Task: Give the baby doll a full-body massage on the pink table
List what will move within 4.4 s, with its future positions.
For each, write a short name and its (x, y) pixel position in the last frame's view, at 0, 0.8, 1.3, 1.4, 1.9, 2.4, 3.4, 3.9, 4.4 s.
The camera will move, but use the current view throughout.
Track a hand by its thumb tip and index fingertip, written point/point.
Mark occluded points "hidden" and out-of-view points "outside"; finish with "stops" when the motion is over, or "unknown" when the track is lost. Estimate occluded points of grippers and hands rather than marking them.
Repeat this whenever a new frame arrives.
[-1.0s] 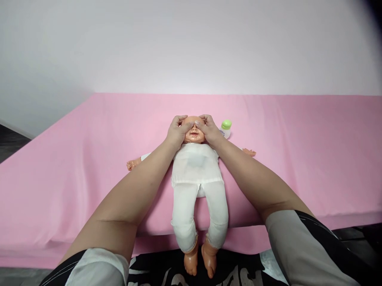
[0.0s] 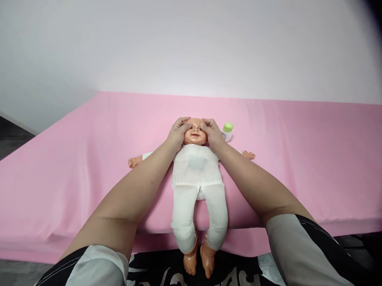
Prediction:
left hand: (192, 125)/(190, 120) (196, 140)/(190, 128) (190, 135)/(186, 126) (189, 134)/(186, 125) (194, 134)/(189, 126) (193, 133)/(188, 126) (189, 130)/(183, 124) (191, 133)/(183, 124) unknown

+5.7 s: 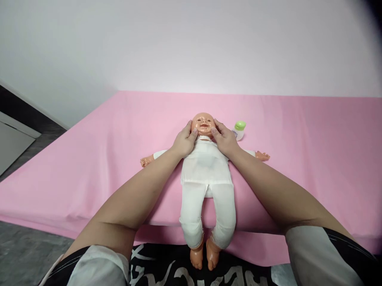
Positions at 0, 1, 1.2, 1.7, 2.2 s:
left hand: (197, 128)/(192, 120) (197, 126)/(193, 120) (203, 130)/(195, 120) (202, 131)/(195, 120) (205, 133)/(197, 121)
right hand: (210, 128)/(212, 119) (212, 127)/(213, 119) (206, 132)/(213, 119) (207, 131)/(212, 119) (203, 134)/(212, 121)

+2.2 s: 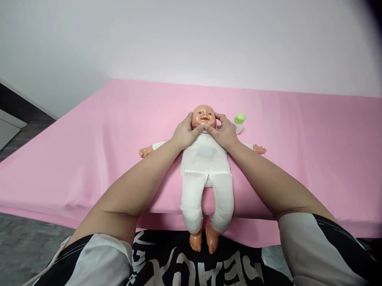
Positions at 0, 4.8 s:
right hand: (203, 127)/(211, 114) (215, 117)/(210, 117)

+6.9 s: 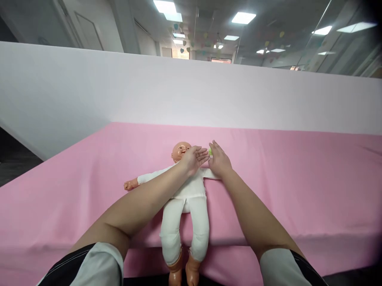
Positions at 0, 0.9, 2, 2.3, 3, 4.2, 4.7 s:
left hand: (200, 148)/(204, 148) (180, 145)/(196, 147) (179, 142)/(192, 144) (173, 138)/(186, 139) (172, 137)/(189, 139) (180, 142)/(198, 146) (168, 134)/(187, 136)
right hand: (212, 158)/(210, 144) (174, 192)/(179, 158) (181, 183)/(182, 155) (176, 203)/(175, 164) (179, 190)/(179, 159) (177, 197)/(177, 161) (175, 196)/(177, 160)

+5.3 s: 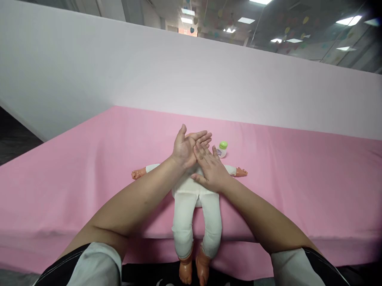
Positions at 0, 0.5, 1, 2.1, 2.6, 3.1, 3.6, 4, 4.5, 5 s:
left hand: (184, 124)/(209, 132) (188, 160)/(187, 159) (189, 161)/(188, 159) (201, 184)/(194, 158) (190, 166)/(188, 157) (191, 166)/(185, 160) (204, 193)/(210, 173) (192, 165)/(191, 155) (190, 161)/(190, 156) (191, 163)/(192, 160)
right hand: (188, 176)/(194, 145) (202, 230)/(184, 208) (202, 177)/(199, 160) (207, 173)/(202, 161) (199, 222)/(184, 191) (205, 168)/(203, 158) (207, 165)/(202, 161) (207, 166)/(203, 161) (197, 227)/(181, 199) (202, 172)/(198, 157)

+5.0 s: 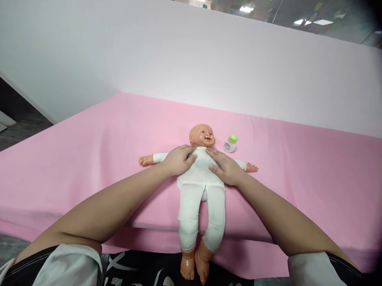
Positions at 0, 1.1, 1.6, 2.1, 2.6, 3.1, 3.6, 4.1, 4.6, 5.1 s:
left hand: (196, 155)/(198, 152) (200, 157)/(197, 147) (196, 154)/(194, 147) (185, 159)/(186, 152) (159, 155)/(154, 149) (158, 145)/(154, 136) (157, 140)/(155, 140) (153, 141)/(157, 139) (157, 142)/(156, 142) (157, 140)/(158, 142)
right hand: (207, 166)/(205, 150) (219, 159)/(212, 155) (200, 209)/(189, 178) (215, 167)/(215, 153) (243, 169)/(242, 164) (247, 158)/(247, 152) (245, 157)/(245, 153) (243, 149)/(243, 154) (242, 156)/(243, 154) (242, 149)/(242, 154)

